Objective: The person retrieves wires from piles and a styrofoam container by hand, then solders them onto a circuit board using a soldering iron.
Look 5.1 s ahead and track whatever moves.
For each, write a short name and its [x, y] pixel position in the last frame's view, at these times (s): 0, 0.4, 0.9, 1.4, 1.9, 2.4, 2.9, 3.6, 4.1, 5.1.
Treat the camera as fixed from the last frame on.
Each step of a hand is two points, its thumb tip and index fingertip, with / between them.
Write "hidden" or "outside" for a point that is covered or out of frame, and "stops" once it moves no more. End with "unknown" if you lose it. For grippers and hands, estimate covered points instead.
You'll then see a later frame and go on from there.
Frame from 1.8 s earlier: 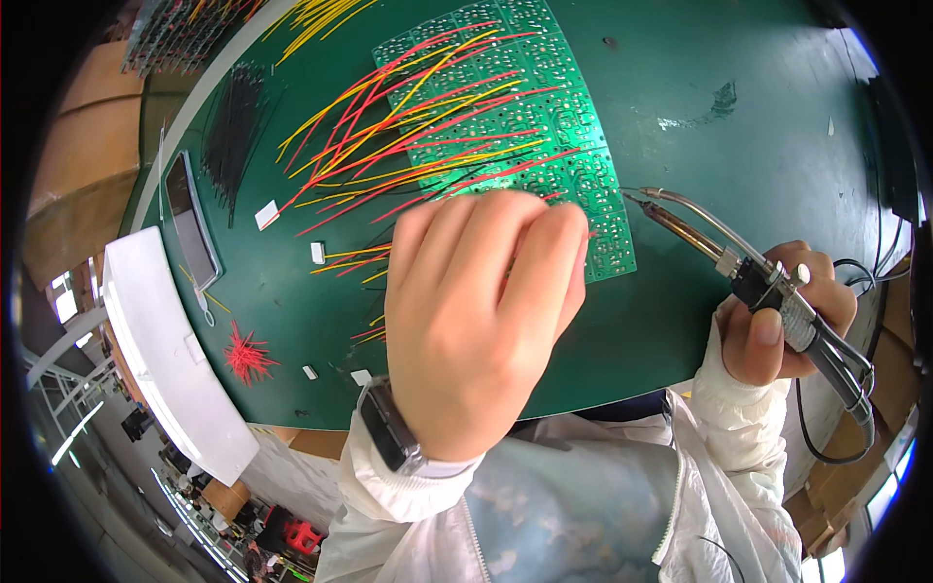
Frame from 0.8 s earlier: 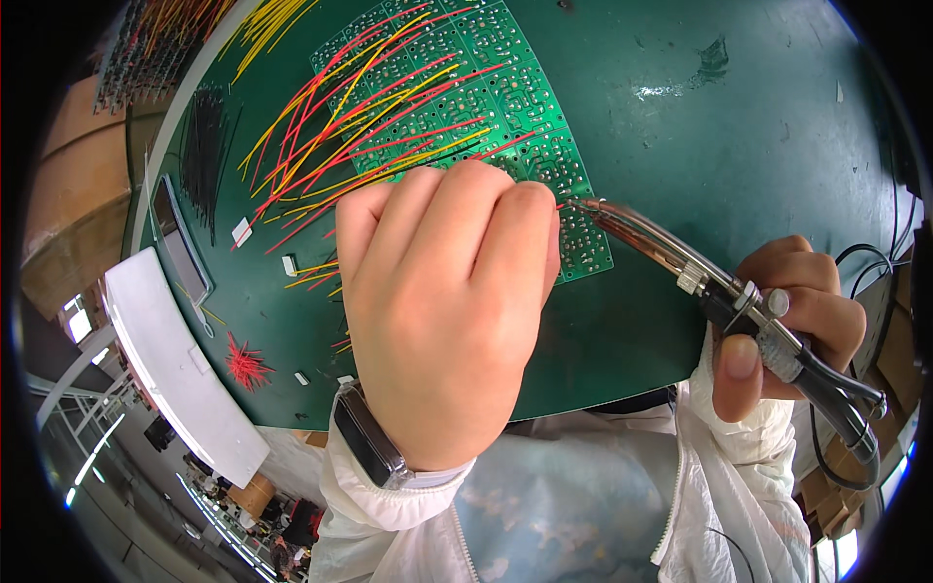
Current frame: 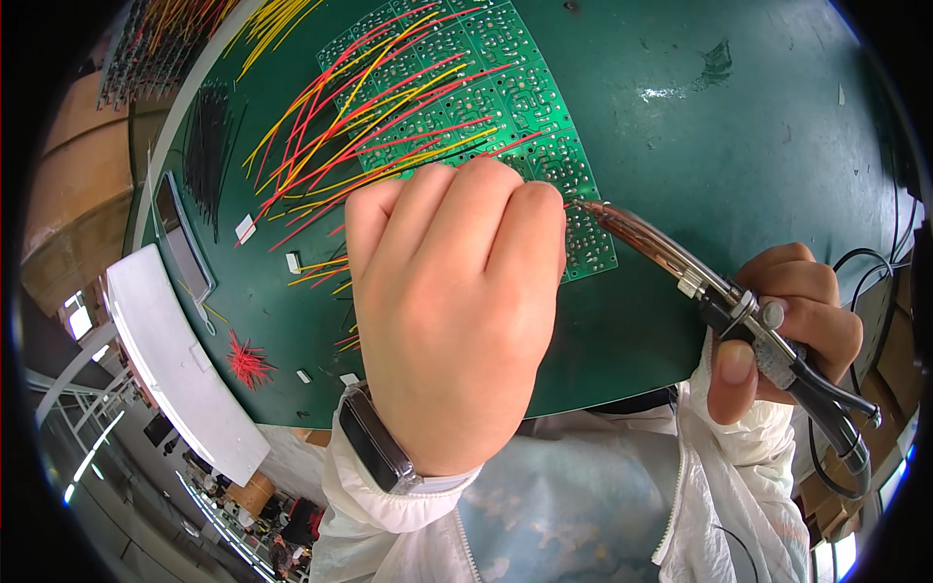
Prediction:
soldering iron with solder feed tube: [733, 313] [737, 311] [732, 319] [742, 317] [760, 299] [776, 276] [781, 262] [760, 301] [757, 330] [736, 335]
short red wire: [567, 206] [570, 204] [553, 197] [537, 190] [521, 183] stops
short red wire: hidden hidden hidden hidden hidden hidden hidden [301, 339] [587, 243] [580, 241]
left hand: [521, 230]/[535, 214] [516, 232]/[535, 214] [517, 233]/[536, 213] [522, 231]/[536, 213] [543, 294]/[513, 221] [286, 365]/[276, 358] [271, 372]/[264, 367] [303, 343]/[292, 337] [543, 253]/[554, 242] unknown
right hand: [704, 371]/[786, 312] [712, 369]/[786, 309] [697, 372]/[778, 314] [716, 369]/[788, 312] [749, 351]/[810, 300] [780, 316]/[826, 281] [788, 296]/[826, 258] [752, 341]/[807, 300] [742, 366]/[802, 321] [712, 368]/[784, 327]

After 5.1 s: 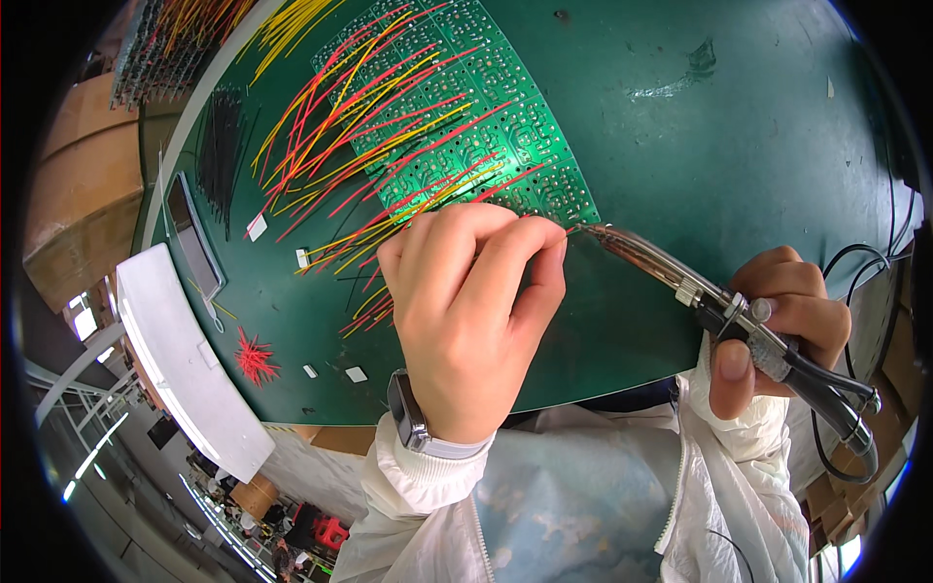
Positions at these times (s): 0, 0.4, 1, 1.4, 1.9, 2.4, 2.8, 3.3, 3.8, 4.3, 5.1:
soldering iron with solder feed tube: [729, 319] [724, 323] [717, 329] [728, 330] [800, 257] [781, 35] outside outside outside outside outside
short red wire: [574, 231] [571, 230] [573, 230] [576, 229] [535, 270] stops
right hand: [706, 352]/[777, 310] [704, 355]/[773, 318] [697, 357]/[763, 336] [704, 369]/[776, 337] [781, 314]/[836, 273] [767, 63]/[804, 39] outside outside outside outside outside

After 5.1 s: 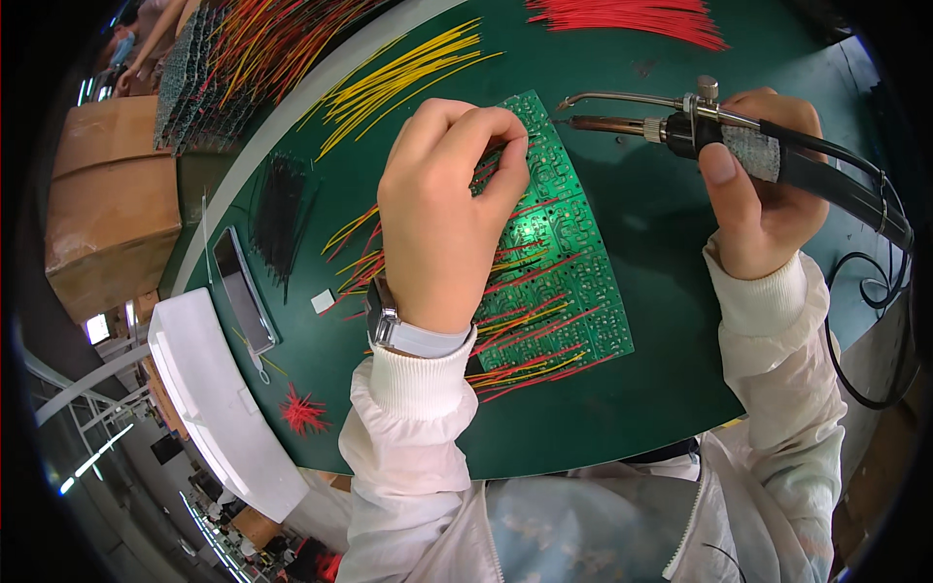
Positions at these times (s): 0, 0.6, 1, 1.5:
soldering iron with solder feed tube: [695, 134] [674, 140] [670, 145] [664, 154]
right hand: [694, 153]/[726, 113] [686, 161]/[713, 113] [679, 167]/[708, 120] [666, 177]/[707, 133]

